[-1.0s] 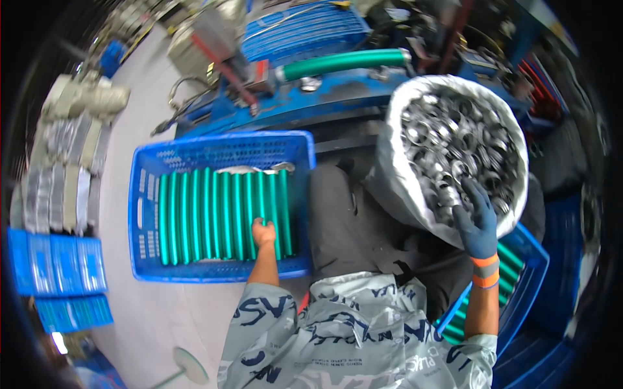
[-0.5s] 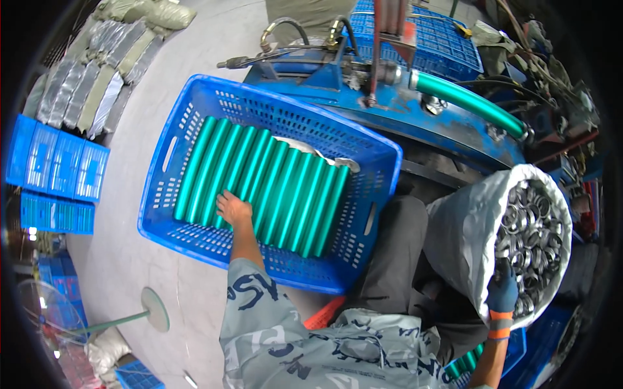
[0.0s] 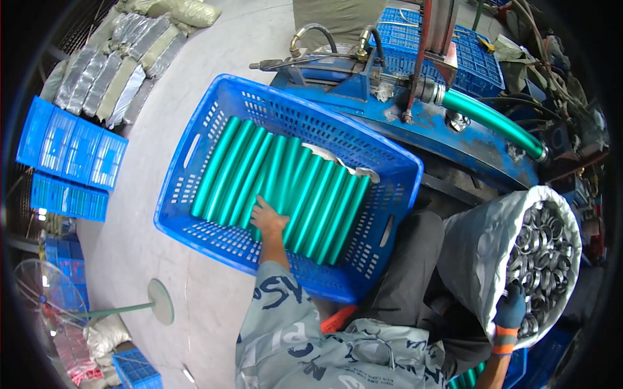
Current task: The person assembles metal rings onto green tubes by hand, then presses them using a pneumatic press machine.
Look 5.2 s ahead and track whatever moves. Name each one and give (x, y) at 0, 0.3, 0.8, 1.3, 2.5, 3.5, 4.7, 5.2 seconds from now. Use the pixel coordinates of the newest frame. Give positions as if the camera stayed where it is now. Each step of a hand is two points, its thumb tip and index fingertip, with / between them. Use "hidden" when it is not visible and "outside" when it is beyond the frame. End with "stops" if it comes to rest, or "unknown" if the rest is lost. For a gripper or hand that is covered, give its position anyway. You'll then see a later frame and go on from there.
green tube: hidden (344, 218) (345, 220) (360, 191) (501, 310) (494, 283) (488, 268) (483, 261)
threaded metal ring: hidden hidden (517, 311) (530, 311) (535, 329) (441, 257) (437, 238) (421, 231)
threaded metal ring: hidden hidden hidden hidden (525, 357) (539, 323) (542, 305) (545, 302)
threaded metal ring: hidden hidden hidden hidden hidden (520, 354) (527, 339) (529, 336)
left hand: (288, 221)/(257, 196) (347, 246)/(325, 213) (357, 250)/(333, 236) (386, 205)/(375, 182) (486, 320)/(523, 299) (480, 273)/(489, 260) (477, 261)/(484, 245) (472, 258)/(476, 237)
right hand: (509, 296)/(510, 291) (505, 305)/(511, 298) (515, 316)/(524, 312) (536, 314)/(535, 299) (522, 348)/(546, 313) (539, 344)/(546, 303) (539, 321)/(544, 292) (534, 316)/(539, 301)

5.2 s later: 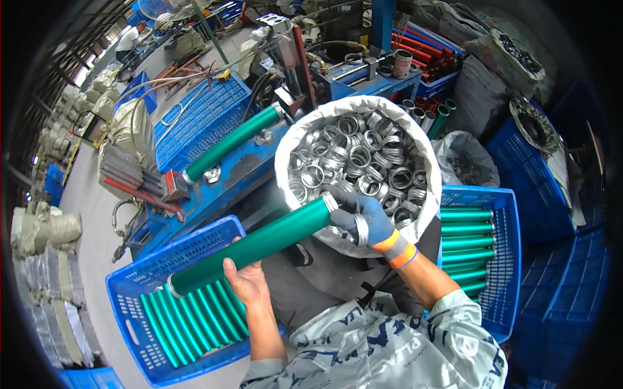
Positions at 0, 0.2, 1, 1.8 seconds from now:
green tube with metal end rings: (234, 142) (234, 142) (206, 143) (424, 54)
green tube: (251, 247) (252, 246) (211, 237) (220, 144)
threaded metal ring: (171, 285) (172, 285) (170, 286) (170, 181)
threaded metal ring: (330, 202) (331, 203) (252, 192) (271, 112)
left hand: (226, 260)/(229, 244) (226, 261)/(229, 244) (193, 260)/(201, 247) (214, 142)/(218, 146)
right hand: (329, 222)/(324, 208) (332, 219)/(325, 197) (246, 143)/(239, 126) (397, 157)/(401, 125)

